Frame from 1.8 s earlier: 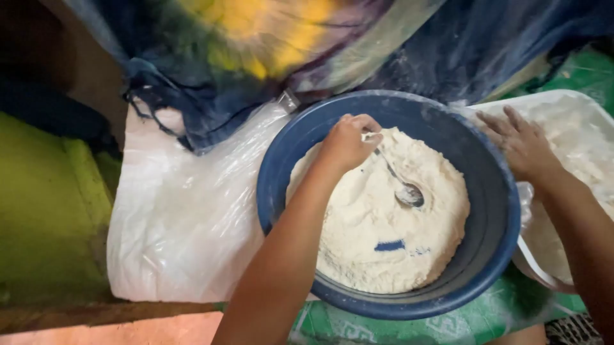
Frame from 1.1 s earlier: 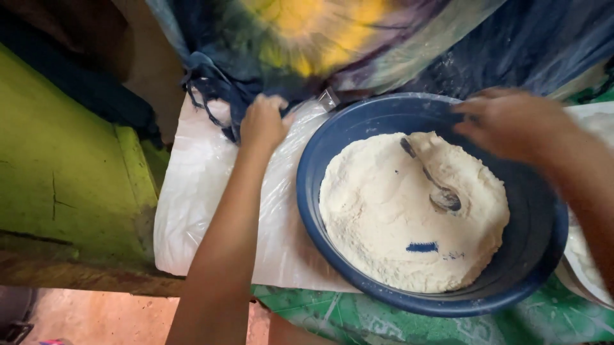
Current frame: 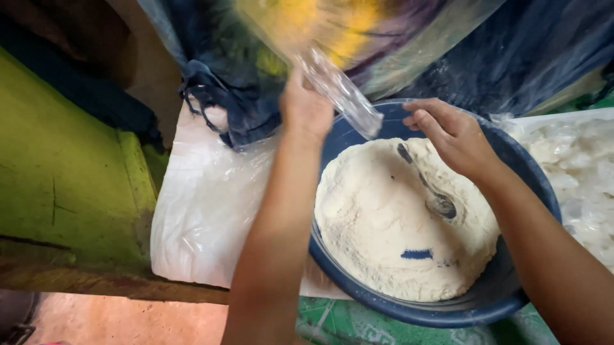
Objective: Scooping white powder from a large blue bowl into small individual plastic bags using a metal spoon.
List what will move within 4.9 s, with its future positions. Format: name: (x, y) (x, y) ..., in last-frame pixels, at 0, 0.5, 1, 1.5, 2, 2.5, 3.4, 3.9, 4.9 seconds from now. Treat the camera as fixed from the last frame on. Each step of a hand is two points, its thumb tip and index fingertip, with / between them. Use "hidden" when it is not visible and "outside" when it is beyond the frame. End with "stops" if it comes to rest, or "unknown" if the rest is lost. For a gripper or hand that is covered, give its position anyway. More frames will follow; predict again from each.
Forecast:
metal spoon: (426, 182) (426, 182) (426, 182) (426, 182) (429, 186) (441, 155) (449, 110) (417, 113) (423, 154)
small clear plastic bag: (331, 84) (349, 94) (398, 126) (398, 126) (362, 112) (358, 111) (334, 111) (378, 116) hidden
left hand: (299, 58)/(309, 54) (326, 79)/(289, 70) (406, 138)/(402, 120) (396, 126)/(399, 117) (371, 107)/(376, 103) (365, 103)/(368, 101) (374, 122)/(382, 118) (375, 105)/(381, 97) unknown
right hand: (419, 114)/(404, 110) (392, 131)/(399, 134) (412, 113)/(413, 136) (405, 118)/(410, 129) (409, 163)/(415, 160) (443, 118)/(438, 128) (492, 80)/(480, 93) (435, 105)/(428, 106) (458, 106)/(464, 99)

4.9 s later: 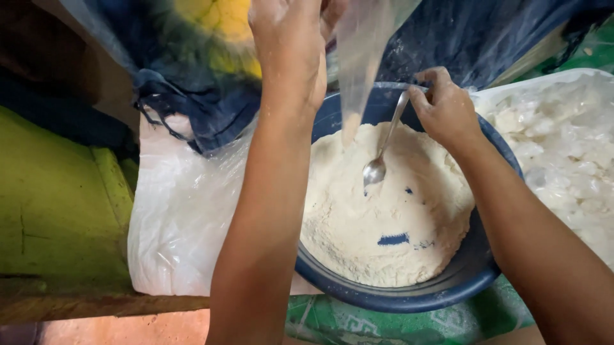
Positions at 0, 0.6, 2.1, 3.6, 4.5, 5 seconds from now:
metal spoon: (389, 137) (373, 165) stops
small clear plastic bag: hidden (409, 62) (375, 120) (376, 100) hidden hidden
right hand: (413, 85)/(420, 77) (403, 71)/(412, 66) (384, 102)/(388, 95) (388, 87)/(389, 87) (496, 42)/(512, 30) (367, 133)/(369, 128)

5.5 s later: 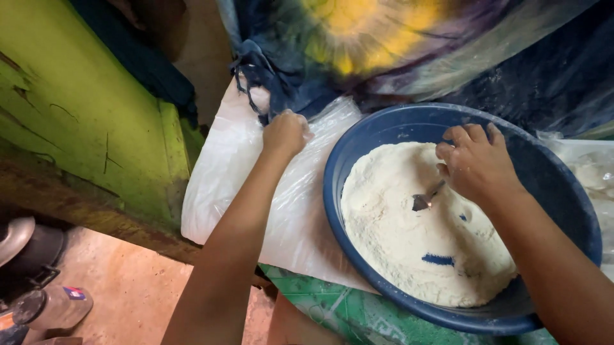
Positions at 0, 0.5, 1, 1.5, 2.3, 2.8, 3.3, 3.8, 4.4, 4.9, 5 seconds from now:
metal spoon: (436, 189) (438, 189) (445, 185) (445, 185) (445, 185) (442, 188) (445, 175) (417, 175) (440, 160) (485, 120) (482, 120)
small clear plastic bag: (312, 125) (371, 87) (395, 97) (396, 93) (383, 109) (385, 116) (402, 111) (397, 111) (392, 114) (360, 118) (364, 117)
left hand: (312, 132)/(306, 130) (357, 57)/(375, 63) (381, 85)/(387, 81) (447, 94)/(432, 82) (443, 129)/(445, 122) (421, 122)/(430, 125) (410, 105)/(415, 91) (415, 104)/(415, 104) (412, 108)/(413, 106) (407, 120)/(414, 123) (416, 122)/(420, 125)
right hand: (441, 168)/(442, 156) (442, 160)/(443, 154) (451, 160)/(444, 121) (457, 133)/(462, 130) (452, 155)/(455, 151) (457, 168)/(453, 165) (472, 170)/(465, 158) (447, 146)/(436, 158) (483, 131)/(472, 139) (558, 96)/(542, 105) (545, 95)/(526, 106)

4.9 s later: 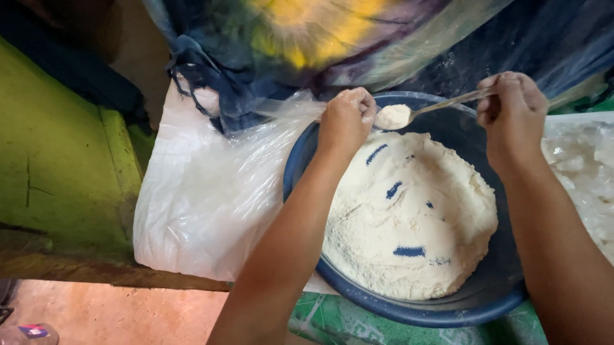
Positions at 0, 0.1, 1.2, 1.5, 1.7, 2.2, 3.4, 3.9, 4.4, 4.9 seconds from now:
metal spoon: (439, 104) (436, 105) (448, 99) (452, 151) (442, 164) (416, 182) stops
small clear plastic bag: (317, 111) (320, 110) (342, 114) (374, 113) (384, 114) (426, 105) (407, 123) (393, 116) (413, 147) (403, 111)
left hand: (364, 110)/(372, 112) (374, 111)/(378, 114) (380, 100)/(382, 103) (378, 87)/(376, 89) (389, 90)/(388, 89) (415, 104)/(419, 104) (419, 136)/(406, 126) (391, 98)/(394, 94) (415, 128)/(409, 132) (404, 105)/(403, 96)
right hand: (505, 74)/(492, 85) (493, 74)/(477, 86) (513, 90)/(509, 83) (487, 90)/(480, 108) (461, 106)/(463, 95) (460, 82)/(466, 85) (426, 109)/(429, 113) (394, 139)/(387, 143) (421, 123)/(414, 132) (401, 123)/(417, 110)

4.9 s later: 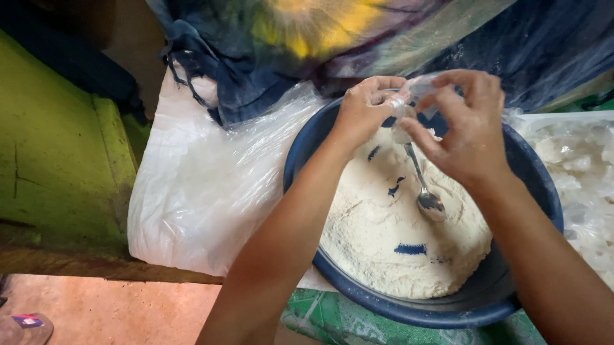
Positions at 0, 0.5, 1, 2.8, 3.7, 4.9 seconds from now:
metal spoon: (420, 176) (420, 176) (420, 176) (420, 176) (423, 190) (443, 149)
small clear plastic bag: (407, 103) (413, 100) (418, 97) hidden hidden hidden
left hand: (408, 97)/(408, 88) (415, 96)/(419, 90) (419, 101)/(422, 90) (424, 115)/(418, 65) (395, 90)/(389, 68) (390, 73)/(400, 58)
right hand: (405, 116)/(423, 103) (399, 112)/(417, 109) (427, 100)/(431, 103) (610, 44)/outside (412, 164)/(407, 142) (462, 93)/(453, 114)

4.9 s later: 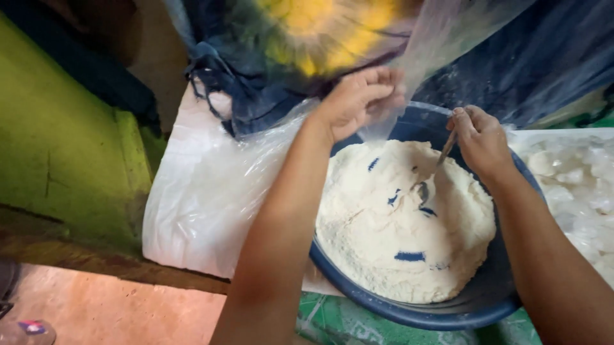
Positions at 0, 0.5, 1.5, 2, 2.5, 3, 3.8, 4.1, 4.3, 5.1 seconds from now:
metal spoon: (440, 160) (437, 151) (445, 146) (443, 152) (452, 139) (424, 154) (461, 120) (457, 117) (455, 115) (448, 125)
small clear plastic bag: (413, 67) (384, 96) (343, 93) (333, 130) (357, 124) (353, 127) (350, 127) (353, 126) (352, 126) (343, 143)
left hand: (391, 90)/(401, 78) (390, 97)/(392, 88) (338, 68)/(327, 72) (350, 149)/(347, 87) (357, 126)/(369, 125) (358, 136)/(368, 132) (364, 134)/(368, 130) (353, 134)/(366, 130) (353, 135)/(367, 131) (366, 127)/(373, 127)
right hand: (459, 110)/(452, 129) (466, 105)/(455, 123) (483, 99)/(468, 118) (476, 105)/(463, 122) (497, 98)/(483, 111) (455, 117)/(449, 127) (535, 92)/(518, 102) (528, 92)/(513, 103) (529, 90)/(508, 101) (509, 94)/(494, 106)

